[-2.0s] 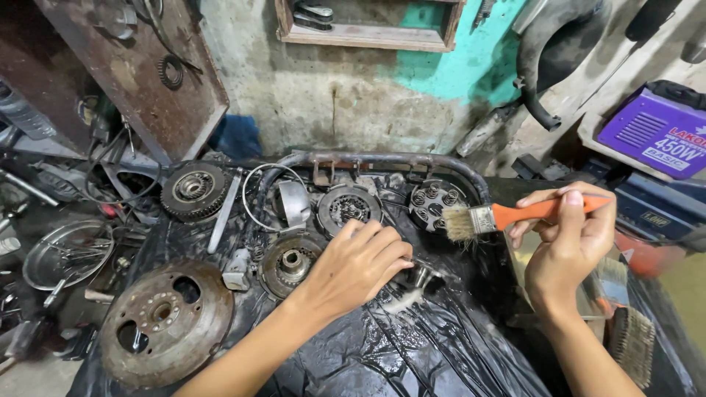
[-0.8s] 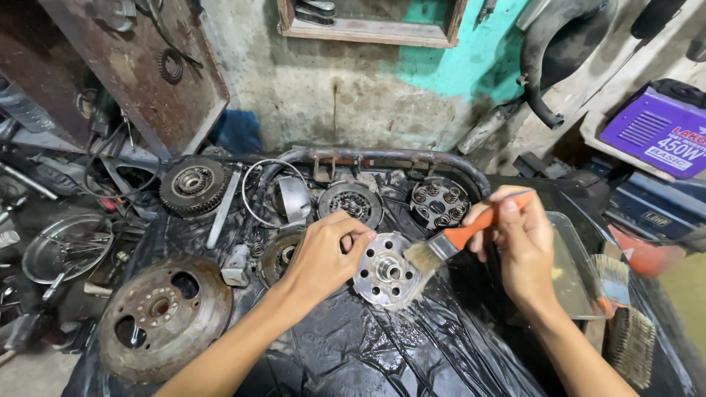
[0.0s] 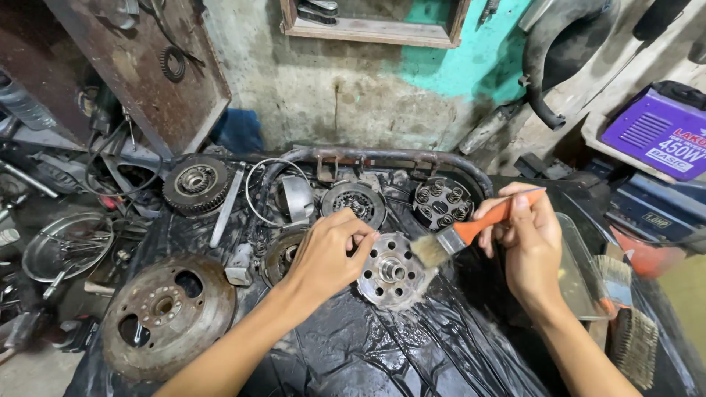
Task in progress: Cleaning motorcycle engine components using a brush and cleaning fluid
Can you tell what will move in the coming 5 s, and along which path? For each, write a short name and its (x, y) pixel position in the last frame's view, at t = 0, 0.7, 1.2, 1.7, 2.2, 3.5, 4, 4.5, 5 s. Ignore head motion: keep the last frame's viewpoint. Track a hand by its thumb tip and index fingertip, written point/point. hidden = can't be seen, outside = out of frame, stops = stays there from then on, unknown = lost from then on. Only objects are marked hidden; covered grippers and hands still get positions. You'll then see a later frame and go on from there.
orange-handled paintbrush: (473, 229) (432, 262) (440, 266) (427, 274) (417, 280) (470, 241) (531, 213) (546, 209) (544, 209)
perforated silver clutch disc with hub: (392, 271) (389, 271) (388, 271) (386, 273) (383, 273) (390, 275) (406, 271) (458, 275) (458, 265)
left hand: (371, 240)/(372, 242) (369, 240)/(367, 247) (369, 240)/(359, 250) (369, 238)/(356, 253) (353, 212)/(363, 247) (376, 242)/(366, 256) (392, 238)/(390, 249) (446, 241)/(443, 261) (446, 229)/(439, 249)
right hand: (523, 196)/(507, 191) (461, 219)/(451, 219) (471, 222)/(462, 222) (460, 253)/(447, 252) (447, 289)/(433, 274) (497, 218)/(498, 220) (582, 195)/(581, 202) (596, 192)/(597, 199) (595, 191)/(597, 200)

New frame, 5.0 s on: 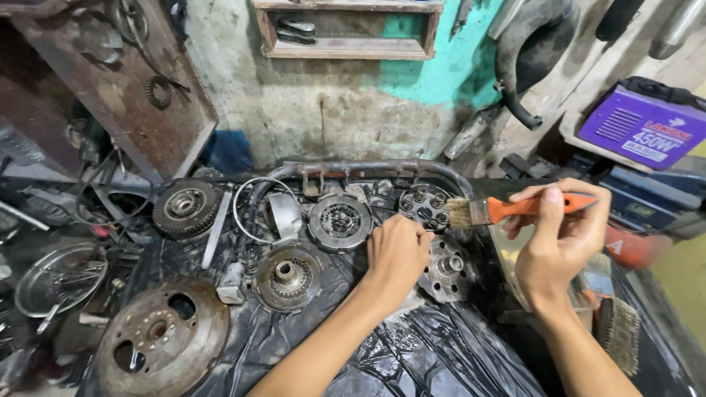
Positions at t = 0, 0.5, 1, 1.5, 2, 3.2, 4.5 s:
orange-handled paintbrush: (512, 208) (514, 206) (516, 206) (515, 207) (519, 207) (478, 196) (456, 209)
small dark coil spring: hidden hidden hidden hidden hidden (404, 217) (392, 237)
left hand: (428, 234)/(423, 254) (434, 245)/(425, 237) (426, 226)/(441, 205) (431, 225)/(430, 214) (432, 219)/(430, 216) (398, 222)/(398, 217) (381, 234)/(384, 236)
right hand: (555, 188)/(558, 196) (560, 187)/(560, 194) (557, 187)/(554, 187) (558, 186)/(553, 186) (564, 187)/(560, 187) (531, 171)/(529, 169) (494, 182)/(484, 183)

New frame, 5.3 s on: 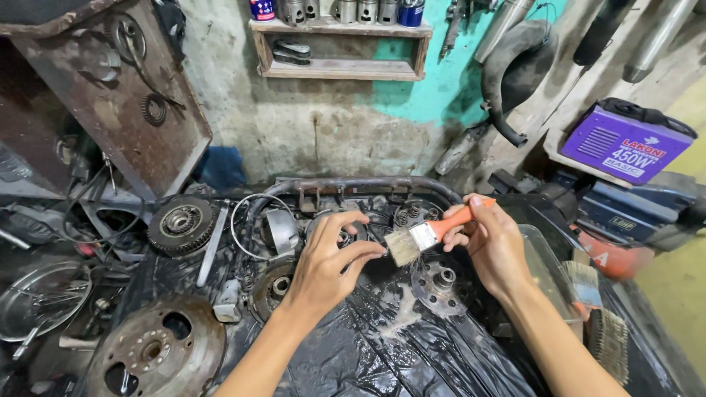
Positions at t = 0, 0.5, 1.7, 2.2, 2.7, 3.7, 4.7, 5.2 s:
right hand: (475, 201)/(464, 200) (476, 200)/(467, 201) (481, 202)/(474, 202) (481, 202)/(475, 203) (471, 206)/(465, 207) (486, 203)/(480, 202) (477, 207)/(471, 207) (476, 207)/(471, 208)

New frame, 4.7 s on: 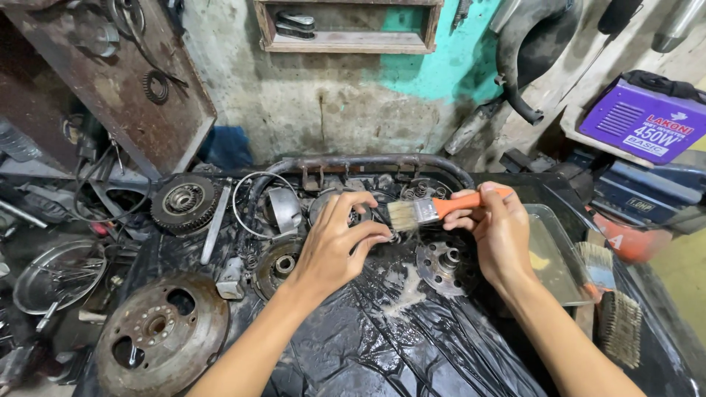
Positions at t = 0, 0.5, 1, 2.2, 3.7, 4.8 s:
small dark coil spring: (394, 237) (389, 233) (389, 232) (389, 232) (381, 219) (373, 227)
left hand: (384, 233)/(384, 233) (381, 230)/(381, 230) (381, 230)/(382, 231) (380, 230)/(380, 230) (385, 229)/(378, 214) (376, 231)/(371, 223)

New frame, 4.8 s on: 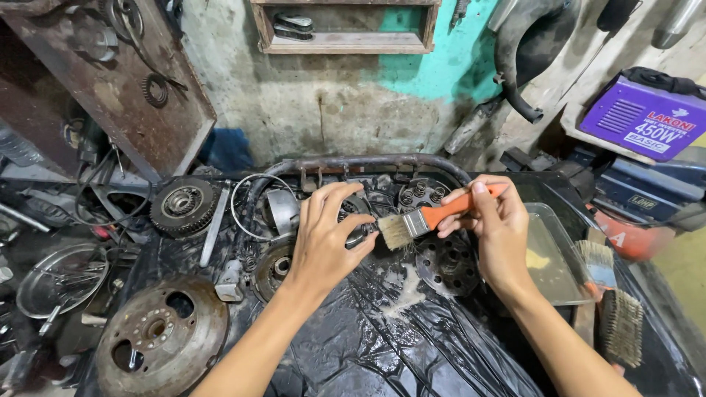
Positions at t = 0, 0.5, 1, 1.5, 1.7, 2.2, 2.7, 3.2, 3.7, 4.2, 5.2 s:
orange-handled paintbrush: (437, 215) (433, 218) (431, 221) (431, 222) (440, 219) (445, 210) (442, 203) (440, 204) (433, 203) (440, 201) (441, 207)
small dark coil spring: (371, 227) (370, 230) (369, 236) (370, 237) (373, 234) (377, 225) (372, 211) (368, 209) (360, 204) (372, 207) (372, 214)
left hand: (374, 231)/(368, 223) (371, 237)/(368, 225) (372, 241)/(368, 230) (372, 243)/(369, 228) (373, 241)/(370, 230) (380, 232)/(372, 224) (376, 218)/(373, 217) (373, 215)/(373, 213) (364, 208)/(364, 206) (374, 216)/(370, 208) (376, 222)/(382, 211)

